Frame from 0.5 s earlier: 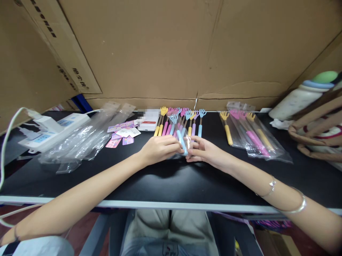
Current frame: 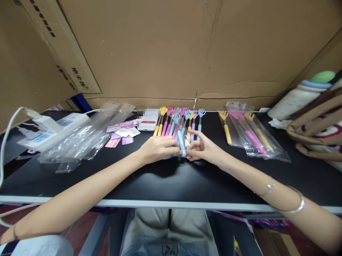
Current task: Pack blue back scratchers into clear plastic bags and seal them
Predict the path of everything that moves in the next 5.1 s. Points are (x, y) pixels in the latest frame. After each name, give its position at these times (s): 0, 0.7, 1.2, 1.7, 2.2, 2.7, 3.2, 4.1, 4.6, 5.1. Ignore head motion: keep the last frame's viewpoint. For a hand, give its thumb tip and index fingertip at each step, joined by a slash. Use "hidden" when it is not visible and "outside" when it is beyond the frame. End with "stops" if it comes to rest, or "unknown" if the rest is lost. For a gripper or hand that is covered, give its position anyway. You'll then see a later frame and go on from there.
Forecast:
blue back scratcher in clear bag: (180, 134) (181, 134) (180, 134) (180, 133) (181, 130) (192, 113) (223, 121) (259, 131) stops
left hand: (179, 150)/(179, 153) (180, 151)/(181, 149) (178, 149)/(176, 151) (179, 147)/(179, 149) (179, 145)/(185, 146) (168, 140)/(178, 145) (172, 146)/(178, 152) stops
right hand: (185, 153)/(186, 132) (186, 151)/(185, 138) (184, 154)/(184, 137) (183, 154)/(183, 136) (187, 146)/(186, 136) (211, 131)/(206, 124) unknown

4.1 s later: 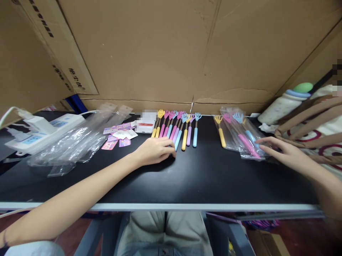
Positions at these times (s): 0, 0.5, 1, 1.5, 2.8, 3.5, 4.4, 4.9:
long clear plastic bag: hidden hidden hidden hidden (89, 132) (94, 123) (150, 143) (149, 143)
left hand: (169, 150)/(173, 156) (170, 150)/(173, 156) (170, 150)/(173, 155) (161, 138)/(162, 141) (105, 117)/(104, 114) (101, 100)/(98, 99) (175, 142)/(175, 144) (176, 154)/(175, 146)
right hand: (259, 146)/(256, 144) (255, 136)/(257, 130) (200, 132)/(198, 131) (200, 139)/(197, 133) (200, 139)/(196, 132) (200, 140)/(196, 132) (180, 158)/(177, 154) (181, 153)/(181, 156)

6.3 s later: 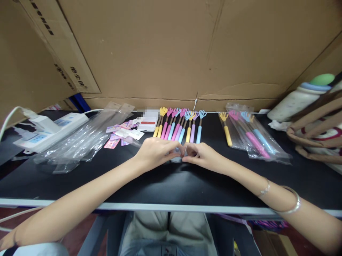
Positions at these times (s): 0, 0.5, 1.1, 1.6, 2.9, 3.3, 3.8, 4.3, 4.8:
long clear plastic bag: (151, 144) (154, 147) (189, 130) (211, 115) (207, 120) (204, 117) (204, 117) (208, 123) (208, 123)
left hand: (180, 152)/(179, 151) (179, 153)/(180, 148) (173, 149)/(174, 149) (172, 150)/(175, 149) (174, 147)/(177, 149) (172, 139)/(171, 144) (169, 138)/(171, 139) (171, 139)/(170, 142) (170, 137)/(169, 137)
right hand: (181, 159)/(186, 157) (185, 155)/(189, 154) (201, 127)/(201, 131) (232, 103)/(234, 113) (231, 106)/(232, 111) (229, 106)/(231, 112) (230, 107)/(231, 112) (232, 105)/(231, 113) (236, 104)/(233, 113)

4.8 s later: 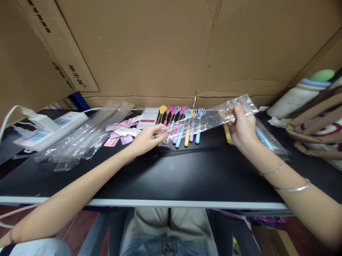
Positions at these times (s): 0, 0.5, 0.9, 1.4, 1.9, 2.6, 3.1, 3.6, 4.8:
long clear plastic bag: (207, 119) (196, 114) (173, 113) (171, 122) (179, 132) (180, 132) (180, 130) (179, 129) (184, 143)
blue back scratcher: (199, 125) (199, 125) (199, 125) (199, 125) (198, 124) (207, 127) (205, 112) (208, 116) (184, 124)
left hand: (169, 135)/(169, 135) (161, 122)/(158, 121) (152, 119)/(154, 119) (158, 124)/(158, 128) (174, 146)/(173, 145) (173, 145)/(174, 146) (174, 143)/(176, 142) (172, 142)/(172, 144) (178, 154)/(185, 146)
right hand: (235, 101)/(233, 110) (229, 102)/(226, 111) (216, 113)/(219, 113) (205, 130)/(202, 130) (201, 133)/(197, 131) (208, 135)/(206, 132) (209, 119)/(209, 114) (201, 129)/(201, 124) (188, 143)/(187, 137)

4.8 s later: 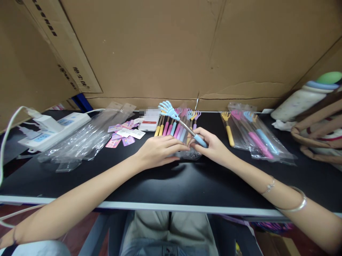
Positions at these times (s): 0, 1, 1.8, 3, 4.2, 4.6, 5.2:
long clear plastic bag: (186, 146) (194, 137) (177, 141) (165, 140) (159, 141) stops
blue back scratcher: (186, 127) (219, 114) (200, 126) (204, 125) (199, 128) (199, 130) (198, 133)
left hand: (180, 156)/(187, 149) (175, 146)/(180, 124) (177, 148)/(176, 126) (170, 146)/(172, 133) stops
right hand: (190, 145)/(189, 139) (213, 138)/(212, 134) (197, 139)/(194, 131) (197, 135)/(198, 129) (194, 136)/(191, 130) (193, 136)/(191, 131) (193, 137)/(191, 135)

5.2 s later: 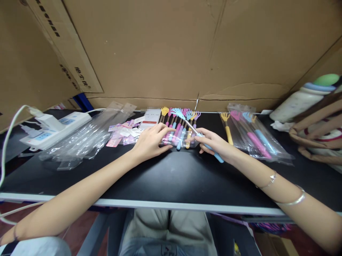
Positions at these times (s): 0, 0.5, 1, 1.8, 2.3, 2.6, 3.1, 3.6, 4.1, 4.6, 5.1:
long clear plastic bag: (159, 138) (160, 137) (159, 135) (158, 133) (158, 130) (156, 129) (157, 132) (157, 135) (158, 135) (160, 141) (160, 140)
blue back scratcher: (197, 133) (198, 133) (199, 132) (200, 128) (214, 122) (218, 130) (212, 134) (200, 138) (192, 138) (186, 141) (188, 142)
left hand: (171, 145)/(173, 131) (172, 145)/(175, 131) (172, 142)/(175, 130) (170, 139)/(174, 130) (167, 136)/(170, 127) (166, 135)/(169, 126) (166, 139)/(170, 129) (168, 141)/(172, 132) (168, 143)/(172, 131) (171, 148)/(176, 136) (168, 145)/(174, 136)
right hand: (193, 137)/(191, 135) (195, 133)/(192, 133) (197, 131)/(193, 132) (203, 126)/(195, 127) (215, 127)/(212, 122) (219, 134)/(216, 129) (215, 138)/(212, 134) (206, 142)/(201, 138) (200, 142)/(197, 138) (196, 145)/(194, 140) (204, 146)/(200, 143)

